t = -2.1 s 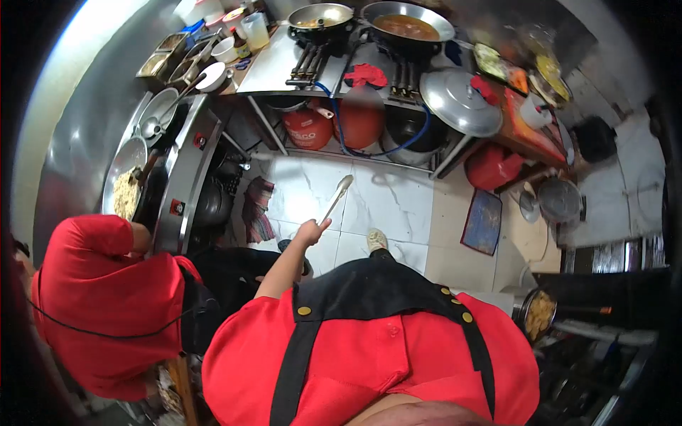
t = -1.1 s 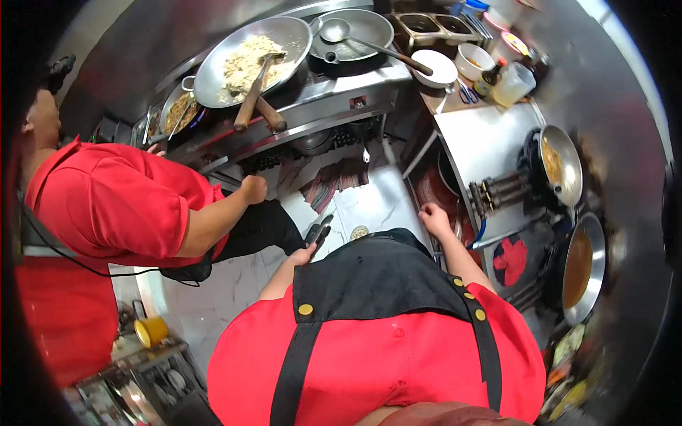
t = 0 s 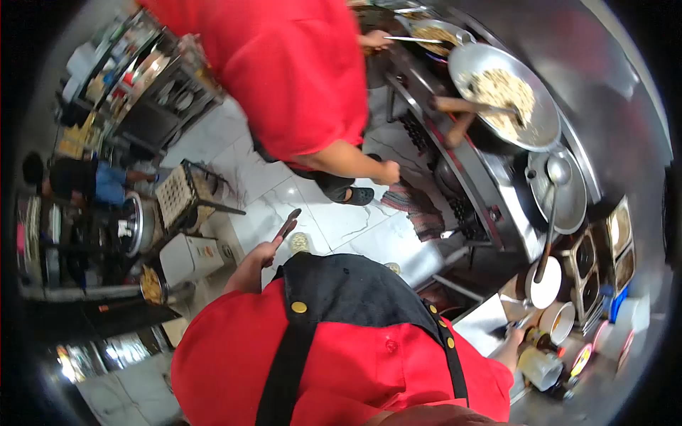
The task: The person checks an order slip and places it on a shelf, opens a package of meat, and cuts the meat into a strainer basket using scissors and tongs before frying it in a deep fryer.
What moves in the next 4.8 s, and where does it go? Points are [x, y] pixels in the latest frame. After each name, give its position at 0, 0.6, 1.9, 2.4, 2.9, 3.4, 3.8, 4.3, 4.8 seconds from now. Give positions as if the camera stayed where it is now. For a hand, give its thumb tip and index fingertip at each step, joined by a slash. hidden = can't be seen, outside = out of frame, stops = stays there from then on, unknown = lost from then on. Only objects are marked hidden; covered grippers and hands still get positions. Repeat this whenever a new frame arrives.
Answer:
metal tongs: [286, 228] [232, 249] [210, 137] [265, 3] outside outside outside outside outside
blue-handled scissors: [514, 327] hidden [273, 108] hidden hidden hidden hidden outside outside
left hand: [281, 236]/[276, 254] [230, 251]/[236, 265] [206, 142]/[205, 155] [253, 15]/[252, 18] outside outside outside outside outside
right hand: [513, 322]/[519, 327] [350, 254]/[349, 251] [276, 111]/[278, 113] [355, 94]/[357, 96] [413, 57]/[416, 60] [401, 29]/[406, 33] [342, 42]/[349, 46] outside outside

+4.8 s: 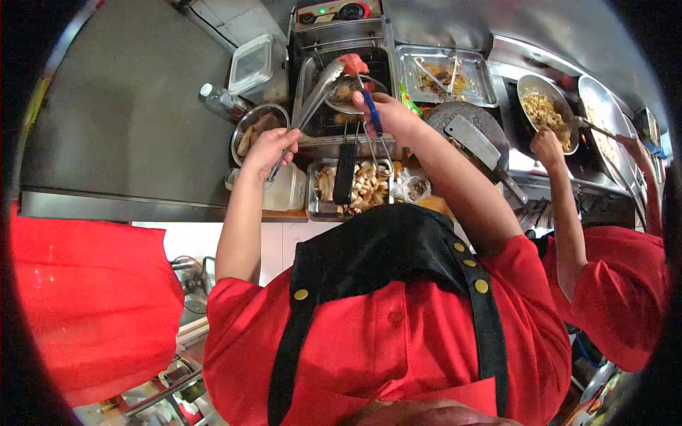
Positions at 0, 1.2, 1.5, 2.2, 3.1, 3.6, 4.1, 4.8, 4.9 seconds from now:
metal tongs: [311, 106] [302, 105] [300, 103] [298, 101] [301, 104] [302, 103] [293, 104] [279, 85] [283, 88]
blue-handled scissors: [369, 102] [372, 106] [371, 106] [374, 108] [375, 98] [376, 97] [369, 98] [358, 96] [355, 94]
red meat strips: [353, 65] [345, 81] [349, 81] [351, 89] [345, 78] [349, 81] [349, 93] [321, 54] [326, 55]
left hand: [298, 130]/[297, 140] [280, 129]/[275, 139] [276, 128]/[269, 124] [276, 117]/[266, 114] [279, 128]/[273, 125] [275, 128]/[272, 125] [263, 123]/[257, 108] [257, 119]/[257, 116] [260, 120]/[260, 119]
right hand: [354, 95]/[358, 108] [357, 99]/[365, 116] [356, 94]/[362, 116] [358, 102]/[371, 117] [358, 87]/[366, 100] [361, 88]/[368, 99] [353, 92]/[353, 100] stops

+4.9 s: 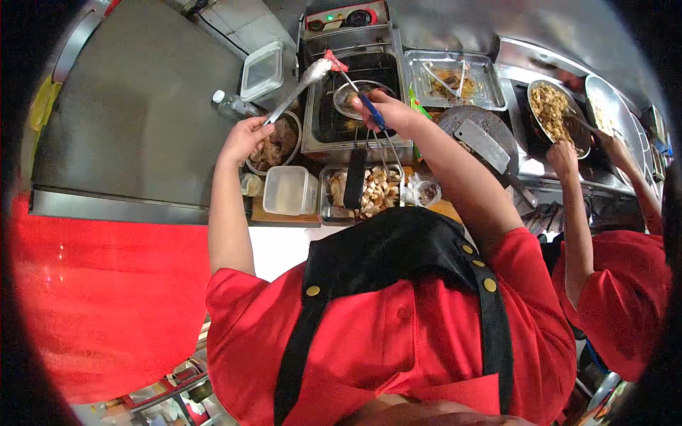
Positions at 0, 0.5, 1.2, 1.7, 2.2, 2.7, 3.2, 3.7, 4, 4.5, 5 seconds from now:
metal tongs: [294, 95] [293, 99] [298, 108] [313, 98] [355, 98] [325, 101] [351, 96] [332, 89] [320, 94] [321, 106] [319, 107]
blue-handled scissors: [364, 100] [362, 105] [376, 107] [410, 112] [429, 121] [415, 123] [425, 122] [429, 123] [389, 104] [378, 99] [371, 102]
red meat strips: [335, 62] [334, 69] [341, 93] [365, 104] [365, 104] [361, 97] [370, 105] [369, 91] [362, 64] [356, 63] [353, 70]
left hand: [272, 126]/[272, 125] [270, 130]/[271, 134] [271, 127]/[268, 128] [303, 115]/[290, 111] [342, 109]/[334, 103] [311, 114]/[298, 109] [341, 103]/[321, 105] [315, 105]/[307, 113] [307, 111]/[309, 120] [312, 121]/[314, 130] [307, 128]/[309, 136]
right hand: [352, 100]/[360, 107] [350, 103]/[356, 110] [361, 105]/[371, 116] [394, 101]/[401, 117] [425, 116]/[424, 131] [406, 117]/[409, 130] [417, 119]/[418, 131] [418, 118]/[419, 130] [379, 111]/[393, 115] [366, 103]/[381, 103] [357, 101]/[369, 105]

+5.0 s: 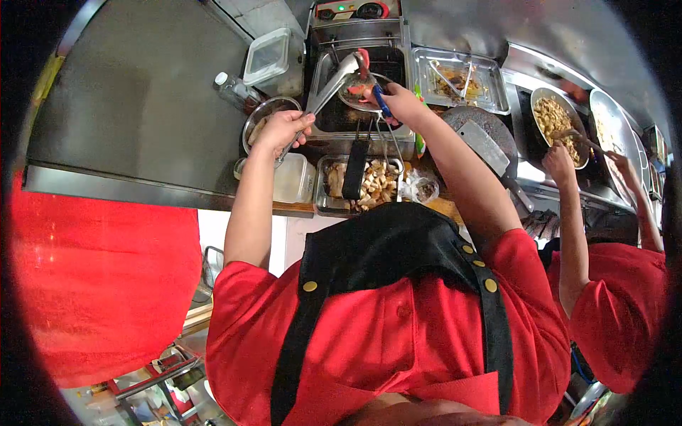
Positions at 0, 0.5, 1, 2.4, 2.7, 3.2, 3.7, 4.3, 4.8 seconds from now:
metal tongs: [325, 96] [323, 100] [317, 98] [345, 87] [354, 90] [353, 83] [479, 141] [480, 194] [483, 180]
blue-handled scissors: [378, 95] [383, 92] [387, 88] [449, 101] [468, 107] [486, 130] [493, 148] stops
red meat strips: [363, 61] [361, 59] [359, 57] [366, 87] [372, 90] [365, 89] stops
left hand: [311, 116]/[312, 124] [307, 117]/[309, 127] [300, 116]/[307, 125] [331, 95]/[324, 95] [340, 97]/[329, 93] [356, 100]/[357, 108] [462, 193]/[463, 178] [389, 146]/[402, 149] [388, 159]/[394, 162]
right hand: [364, 92]/[375, 98] [369, 84]/[369, 94] [375, 85]/[377, 95] [436, 107]/[456, 102] [468, 114]/[482, 111] [481, 143]/[480, 138] [475, 153]/[466, 155] [492, 206]/[506, 183] [490, 204]/[498, 200]

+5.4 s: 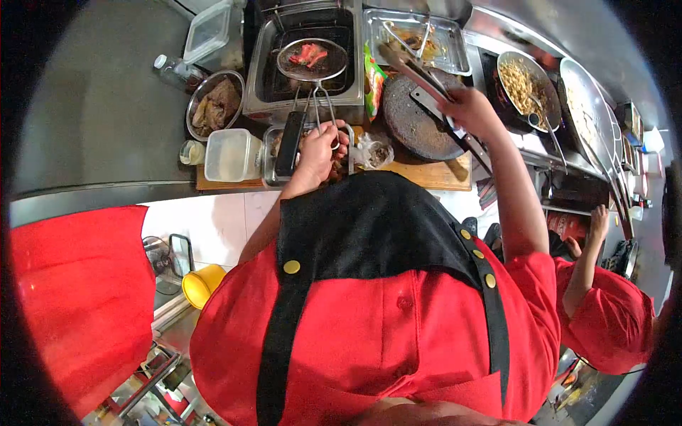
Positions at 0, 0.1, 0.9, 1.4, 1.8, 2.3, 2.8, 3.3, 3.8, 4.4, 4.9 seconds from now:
metal tongs: [424, 81] [385, 64] [343, 79] [350, 49] [339, 59] [341, 64] [344, 41] [393, 32] [390, 29] [430, 31] [421, 28]
round wire mesh strainer: [312, 60] [311, 59] [301, 59] [284, 65] [279, 60] [283, 65] [277, 36] [289, 67] [296, 63] [304, 54] [298, 55]
red meat strips: [309, 55] [309, 55] [309, 55] [303, 54] [298, 53] [304, 61] [302, 30] [298, 67] [300, 59] [298, 57] hidden
chopped brown meat pieces: [392, 53] [344, 40] [289, 56] [282, 56] [276, 56] [284, 61] [275, 36] [296, 64] hidden hidden hidden
left hand: [332, 125]/[342, 124] [332, 126]/[341, 126] [327, 131]/[338, 133] [258, 145]/[274, 140] [250, 138]/[250, 131] [257, 133]/[256, 128] [311, 144]/[296, 130] [293, 136]/[301, 132] [266, 132]/[250, 117] [286, 135]/[274, 115] [284, 135]/[270, 117]
right hand: [439, 107]/[444, 107] [399, 85]/[408, 84] [327, 124]/[337, 119] [330, 94]/[331, 76] [315, 115]/[323, 101] [322, 109]/[326, 96] [327, 101]/[326, 83] [397, 76]/[386, 60] [382, 62]/[383, 52] [410, 55]/[415, 51] [409, 55]/[412, 52]

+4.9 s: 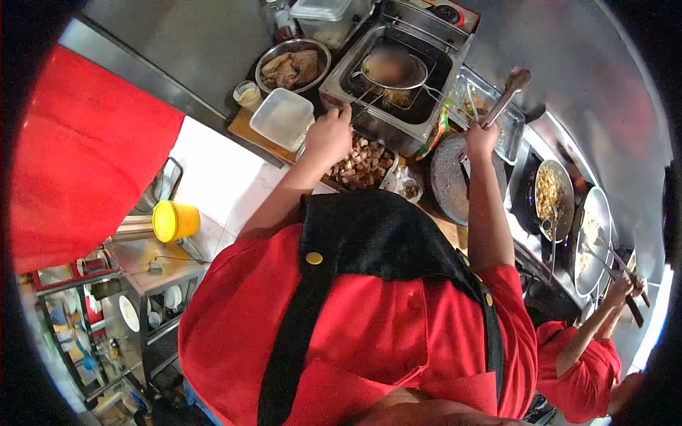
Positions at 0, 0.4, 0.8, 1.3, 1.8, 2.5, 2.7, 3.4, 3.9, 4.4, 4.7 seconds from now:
metal tongs: [499, 106] [508, 112] [501, 116] [492, 120] [488, 120] [494, 172] [489, 184] [421, 82] [403, 84] [410, 72] [394, 73]
left hand: [348, 129]/[345, 107] [391, 132]/[396, 112] [366, 185]/[382, 174] [296, 193]/[311, 198] [308, 128]/[303, 117] [451, 159]/[464, 145] [455, 158]/[459, 146] [449, 165]/[456, 154] [452, 163]/[465, 151] stops
right hand: [477, 122]/[480, 122] [479, 117]/[482, 116] [473, 124]/[476, 124] [465, 133]/[469, 136] [464, 136]/[468, 140] [464, 179]/[469, 181] [464, 187]/[467, 190] [443, 107]/[446, 102] [421, 96]/[423, 94] [424, 82]/[424, 81] [414, 86]/[414, 84]

